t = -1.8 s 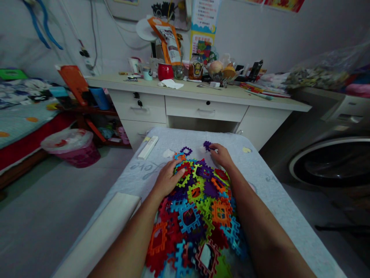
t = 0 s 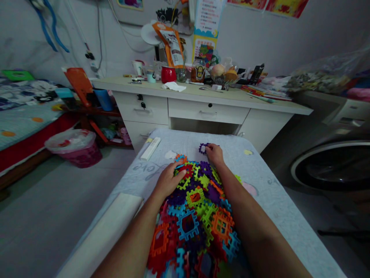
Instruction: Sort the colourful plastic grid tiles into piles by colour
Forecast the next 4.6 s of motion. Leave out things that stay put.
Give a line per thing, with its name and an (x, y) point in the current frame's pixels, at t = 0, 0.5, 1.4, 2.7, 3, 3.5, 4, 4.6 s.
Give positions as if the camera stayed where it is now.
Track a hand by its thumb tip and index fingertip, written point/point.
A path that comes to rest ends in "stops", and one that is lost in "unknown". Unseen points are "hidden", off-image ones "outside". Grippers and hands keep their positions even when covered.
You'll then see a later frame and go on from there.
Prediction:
lime green grid tile: (238, 179) (238, 179) (238, 179) (246, 155) (244, 154) stops
right hand: (207, 147)/(205, 148) (210, 150)/(209, 146) (226, 143)/(225, 141) (249, 155)/(247, 153) (245, 157)/(244, 152) (242, 161)/(239, 155) (238, 158)/(237, 154) (228, 157)/(223, 150)

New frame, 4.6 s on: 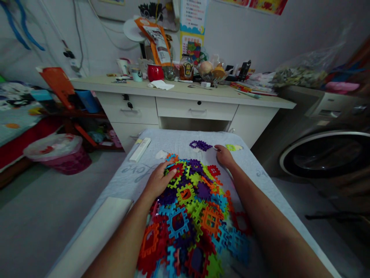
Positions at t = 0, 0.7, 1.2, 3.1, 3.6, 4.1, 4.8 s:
purple window grid tile: (195, 165) (195, 165) (197, 165) hidden (198, 144) stops
right hand: (219, 153)/(214, 147) (207, 152)/(205, 146) (195, 173)/(192, 161) unknown

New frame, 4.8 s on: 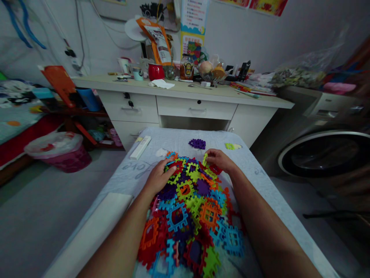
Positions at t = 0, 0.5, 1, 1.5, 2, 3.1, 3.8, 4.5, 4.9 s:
lime green open frame tile: (205, 160) (216, 148) (230, 148) (229, 147) (230, 146) (229, 146) (229, 146) (229, 146) hidden
lime green grid tile: hidden hidden hidden hidden hidden hidden (217, 162) (235, 147) (231, 145)
right hand: (206, 160)/(205, 158) (217, 148)/(220, 150) (230, 149)/(234, 148) (231, 149)/(234, 149) (234, 151)/(234, 147) (208, 175)/(205, 172) (220, 158)/(216, 156) (236, 149)/(241, 148) (231, 151)/(232, 147)

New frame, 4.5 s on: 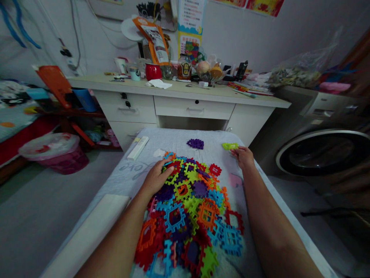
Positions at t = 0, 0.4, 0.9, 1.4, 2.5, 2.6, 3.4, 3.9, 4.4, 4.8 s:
lime green window grid tile: (190, 168) (190, 168) (190, 168) (190, 167) (226, 146) stops
right hand: (234, 149)/(239, 147) (229, 150)/(230, 146) (222, 151)/(219, 151) (198, 167)/(194, 165) (226, 149)/(230, 150) (228, 150)/(231, 151) (228, 149)/(229, 147) (204, 160)/(202, 159) (197, 168)/(195, 165) (199, 168)/(195, 162)

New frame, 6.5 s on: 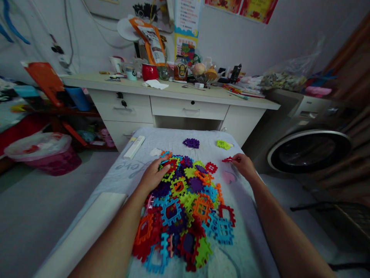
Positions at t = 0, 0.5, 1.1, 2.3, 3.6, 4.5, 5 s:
red grid tile: (228, 160) (229, 163) (235, 164) stops
red window grid tile: (211, 168) (211, 168) (211, 167) (231, 163) (229, 162) stops
right hand: (233, 161)/(232, 161) (232, 166)/(229, 161) (210, 172)/(210, 164) (236, 158)/(236, 157) (228, 165)/(229, 160) (206, 174)/(200, 163) (207, 170)/(201, 167)

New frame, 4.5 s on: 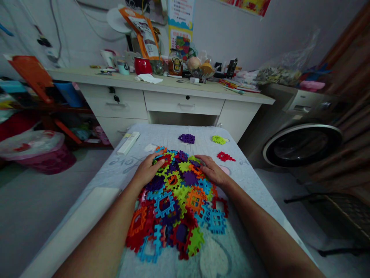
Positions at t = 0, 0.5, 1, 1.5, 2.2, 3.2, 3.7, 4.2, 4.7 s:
purple grid tile: (195, 164) (196, 161) (199, 145) (195, 142) (188, 138) (188, 138) (188, 138) (188, 138) hidden
purple grid tile: (182, 156) (182, 156) (182, 156) (182, 156) (182, 155) (188, 155) (195, 153) (196, 149) (188, 139)
right hand: (200, 167)/(195, 158) (201, 164)/(195, 161) (201, 146)/(200, 143) unknown

